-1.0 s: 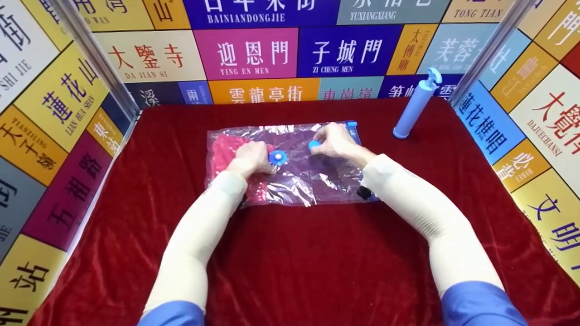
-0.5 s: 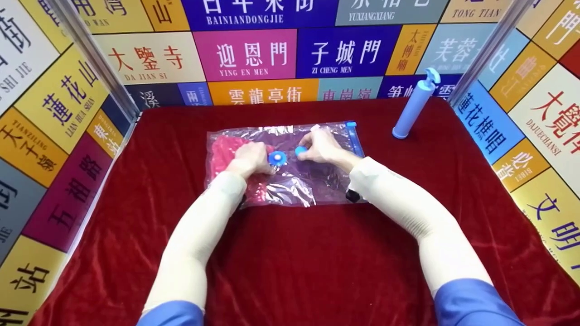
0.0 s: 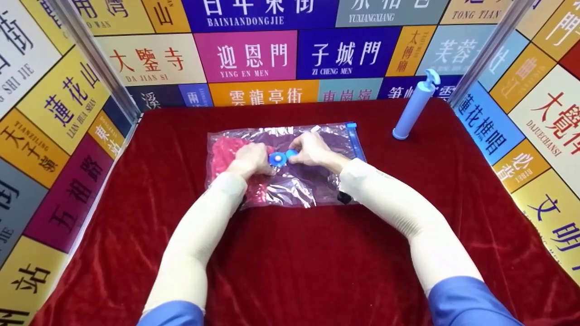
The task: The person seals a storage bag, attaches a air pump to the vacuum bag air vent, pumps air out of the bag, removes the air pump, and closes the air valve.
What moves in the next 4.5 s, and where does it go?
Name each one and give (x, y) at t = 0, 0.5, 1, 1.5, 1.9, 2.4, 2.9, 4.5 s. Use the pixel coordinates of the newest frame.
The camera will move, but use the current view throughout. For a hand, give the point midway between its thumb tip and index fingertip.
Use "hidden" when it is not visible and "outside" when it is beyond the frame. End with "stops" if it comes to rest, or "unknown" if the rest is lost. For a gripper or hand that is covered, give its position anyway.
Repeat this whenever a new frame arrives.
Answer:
small blue valve cap: (292, 155) (283, 156) (278, 157) (276, 158) (277, 162) (273, 159) stops
right hand: (295, 151) (286, 153) (282, 152) (284, 157) stops

